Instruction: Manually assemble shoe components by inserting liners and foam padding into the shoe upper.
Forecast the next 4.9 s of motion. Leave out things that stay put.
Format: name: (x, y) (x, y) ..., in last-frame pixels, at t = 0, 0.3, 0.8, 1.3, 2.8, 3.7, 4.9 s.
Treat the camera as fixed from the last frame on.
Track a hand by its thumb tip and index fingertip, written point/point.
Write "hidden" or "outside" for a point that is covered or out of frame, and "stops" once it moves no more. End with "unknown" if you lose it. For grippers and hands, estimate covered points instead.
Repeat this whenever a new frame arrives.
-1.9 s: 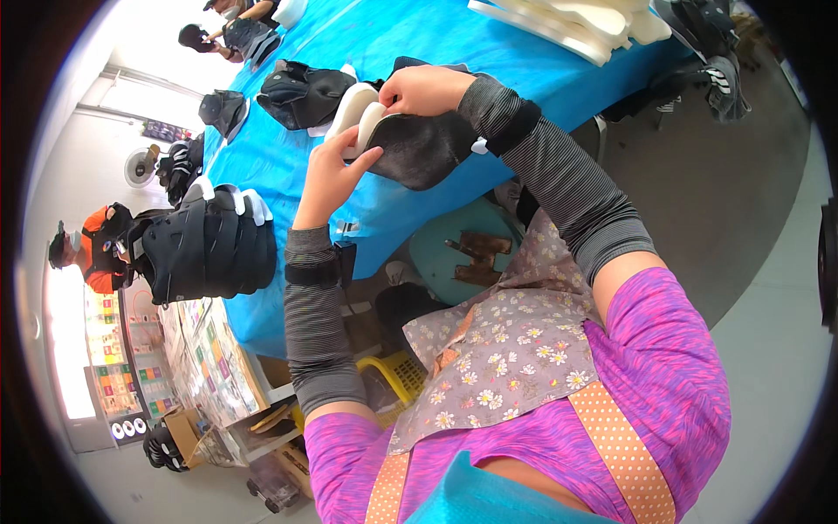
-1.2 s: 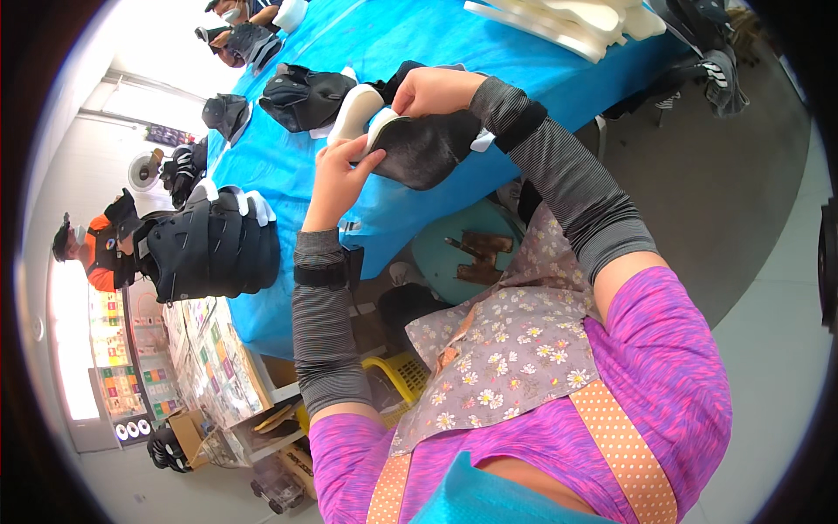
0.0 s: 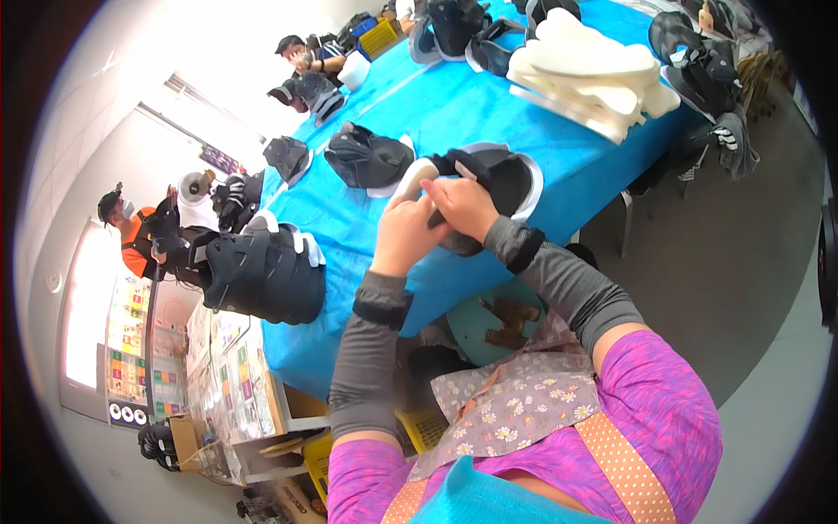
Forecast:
black shoe upper with liner and foam collar: (484, 190) (469, 203) (450, 233) (463, 224) (533, 226) (497, 253) (506, 334)
left hand: (452, 218)/(432, 210) (439, 245)/(414, 245) (412, 259)/(402, 255) (469, 254)/(465, 229) (445, 260)/(446, 254) (432, 277)/(433, 265) (442, 312)/(455, 318)
right hand: (427, 182)/(436, 201) (428, 195)/(443, 211) (481, 178)/(478, 173) (483, 196)/(489, 198) (469, 266)/(467, 260) (546, 195)/(562, 199) (599, 226)/(594, 219)

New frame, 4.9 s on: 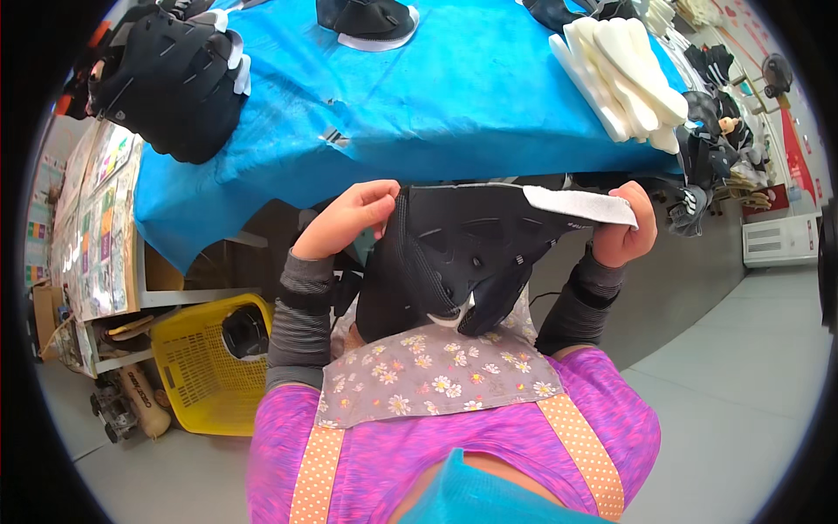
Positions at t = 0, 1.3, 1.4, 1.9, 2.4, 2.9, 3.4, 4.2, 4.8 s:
black shoe upper with liner and foam collar: (471, 249) (518, 209) (506, 186) (514, 134) (540, 135) (546, 142) (535, 173) (443, 240) (475, 224)
left hand: (399, 194)/(403, 207) (410, 205)/(405, 178) (371, 165)/(357, 163) (363, 176)/(416, 156) (321, 167)/(344, 186) (434, 160)/(426, 113) (491, 175)/(501, 171) (469, 292)/(508, 295) (421, 291)/(442, 242)
right hand: (611, 195)/(615, 188) (680, 187)/(659, 174) (681, 185)/(672, 172) (663, 163)/(645, 142) (653, 159)/(637, 139) (624, 163)/(602, 136) (631, 199)/(651, 193) (492, 279)/(479, 232) (540, 238)/(538, 217)

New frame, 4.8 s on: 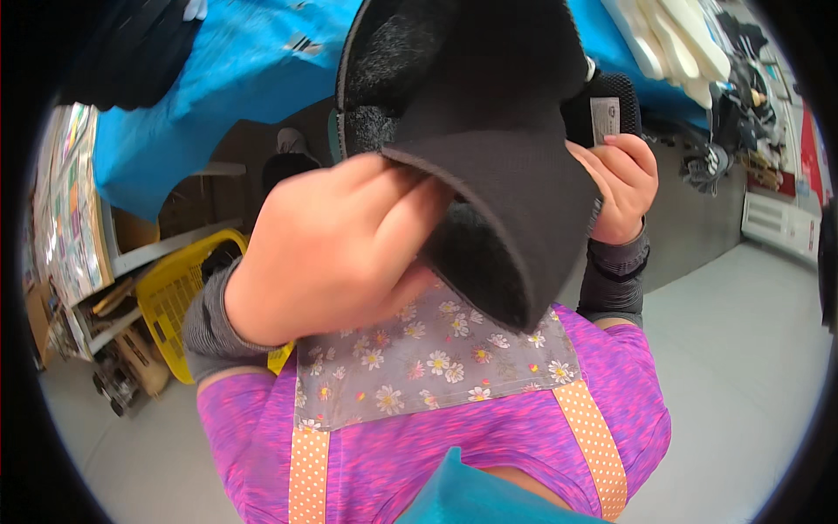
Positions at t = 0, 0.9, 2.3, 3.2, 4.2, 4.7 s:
black shoe upper with liner and foam collar: (484, 151) (394, 139) (421, 150) stops
left hand: (410, 243)/(441, 179) (368, 145)/(370, 126) (405, 88)/(398, 79) (402, 99)/(404, 92) (403, 98)/(402, 90) (408, 93)/(404, 81)
right hand: (563, 173)/(565, 148) (418, 132)/(425, 107) (406, 94)/(424, 112) (401, 103)/(414, 111) stops

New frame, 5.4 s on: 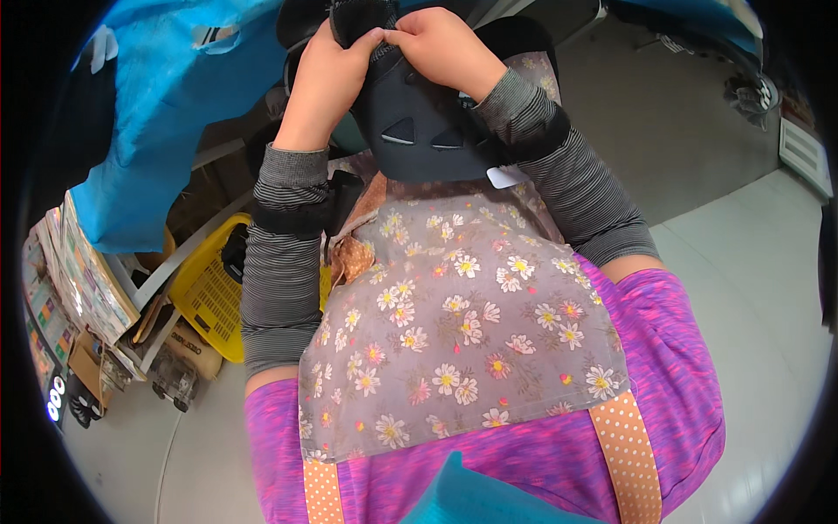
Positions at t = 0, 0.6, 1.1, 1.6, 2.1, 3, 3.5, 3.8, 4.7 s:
black shoe upper with liner and foam collar: (409, 102) (407, 103) (407, 95) (412, 104) (407, 110) (408, 106) (384, 88) (384, 87) (392, 83)
left hand: (382, 29)/(373, 18) (372, 34)/(363, 19) (377, 32)/(367, 17) (376, 31)/(374, 17) (370, 43)/(371, 31) (368, 42)/(367, 29) (315, 37)/(303, 21) (335, 23)/(318, 23) (326, 38)/(310, 42)
right hand: (383, 34)/(396, 39) (378, 34)/(397, 41) (386, 37)/(407, 48) (388, 36)/(403, 45) (376, 40)/(395, 47) (371, 42)/(389, 48) (388, 33)/(405, 36) (369, 51)/(414, 23) (399, 82)/(407, 37)

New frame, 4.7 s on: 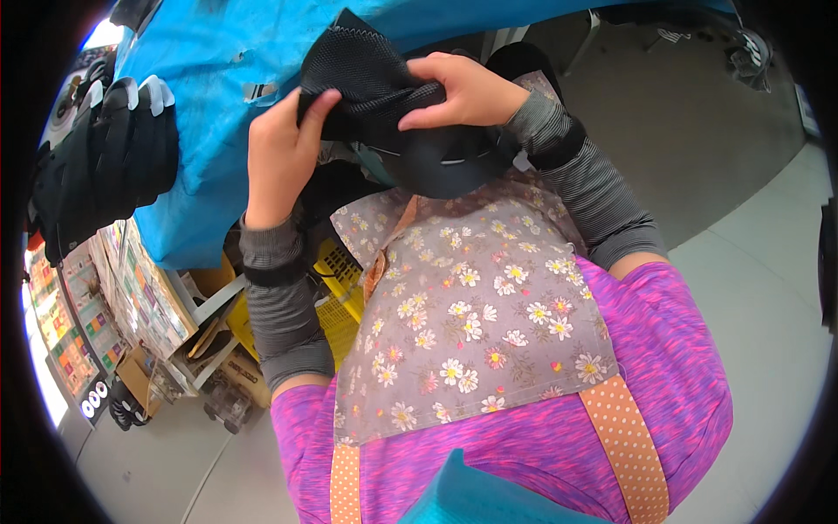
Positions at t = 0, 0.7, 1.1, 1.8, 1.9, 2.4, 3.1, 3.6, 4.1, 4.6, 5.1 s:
black shoe upper with liner and foam collar: (399, 121) (403, 104) (414, 106) (408, 100) (411, 101) (408, 103) (395, 121) (399, 124) (408, 118) (408, 102) (403, 98)
left hand: (340, 93)/(330, 96) (386, 110)/(378, 87) (356, 87)/(368, 86) (387, 100)/(383, 94) (390, 98)/(391, 93) (358, 72)/(355, 62) (352, 102)/(346, 95) (360, 92)/(351, 83) (399, 113)/(393, 94) (343, 97)/(334, 82) (354, 96)/(350, 84)
right hand: (405, 119)/(408, 81) (399, 46)/(399, 42) (461, 6)/(475, 10) (379, 62)/(377, 53) (377, 50)/(381, 34) (386, 75)/(390, 72) (472, 6)/(457, 11) (386, 106)/(379, 80) (384, 67)/(384, 51) (414, 55)/(429, 43) (400, 42)/(395, 50)

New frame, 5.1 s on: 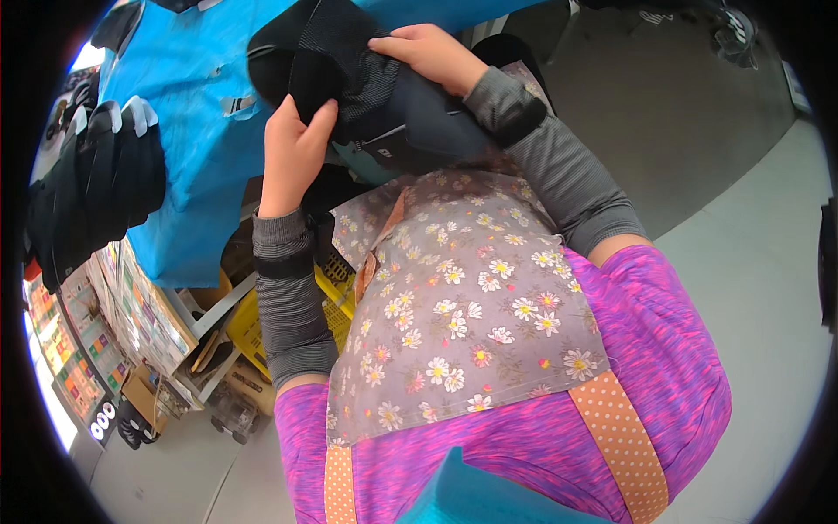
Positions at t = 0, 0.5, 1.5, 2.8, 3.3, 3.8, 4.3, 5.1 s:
black shoe upper with liner and foam collar: (382, 98) (383, 91) (365, 102) (350, 139) (355, 139) (355, 134) (365, 140) (371, 132)
left hand: (333, 99)/(328, 88) (343, 73)/(336, 66) (328, 49)/(305, 53) (301, 88)/(289, 97) (325, 93)/(315, 84) (321, 77)/(303, 89) (334, 100)/(332, 87) (336, 82)/(335, 75)
right hand: (376, 42)/(372, 51) (377, 35)/(362, 46) (365, 39)/(365, 47) (386, 122)/(370, 117) (394, 125)/(372, 129) (401, 106)/(370, 114) (393, 131)/(373, 127) (395, 142)/(375, 132)

